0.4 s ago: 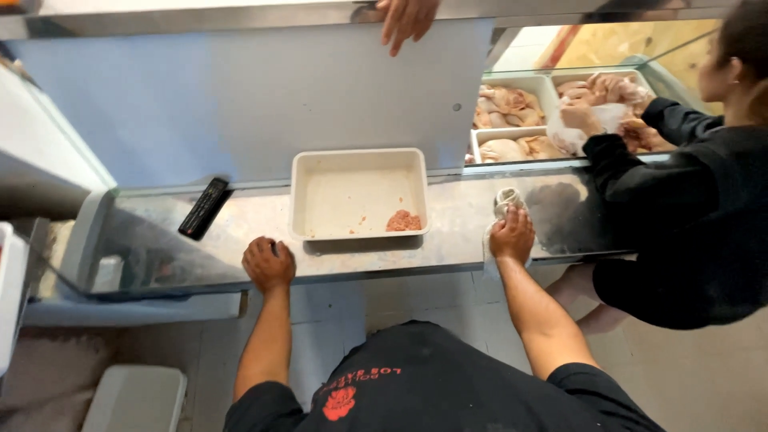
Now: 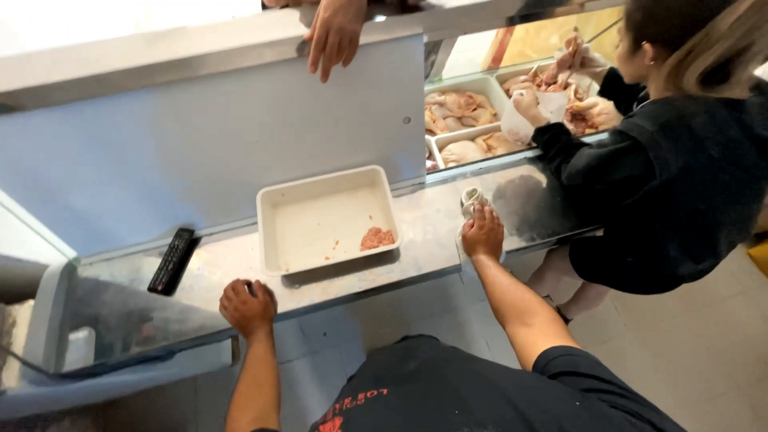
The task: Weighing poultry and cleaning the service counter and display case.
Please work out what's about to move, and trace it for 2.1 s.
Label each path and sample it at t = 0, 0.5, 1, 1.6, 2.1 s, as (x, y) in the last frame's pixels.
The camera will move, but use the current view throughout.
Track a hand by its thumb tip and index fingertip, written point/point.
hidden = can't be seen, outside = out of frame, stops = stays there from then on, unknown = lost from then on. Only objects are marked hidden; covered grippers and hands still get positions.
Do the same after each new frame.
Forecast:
crumpled white cleaning cloth: (472, 203) (471, 204) (477, 204) (462, 254) (479, 232)
small dark handheld object: (251, 288) (250, 288) (253, 290) (281, 363) (350, 388)
left hand: (256, 279)/(247, 284) (254, 279)/(246, 283) (256, 282)/(251, 285) (289, 354)/(277, 355) (341, 384)/(336, 393)
right hand: (471, 221)/(475, 203) (469, 217)/(474, 203) (469, 219)/(480, 200) (463, 228)/(472, 226) (470, 201)/(473, 198)

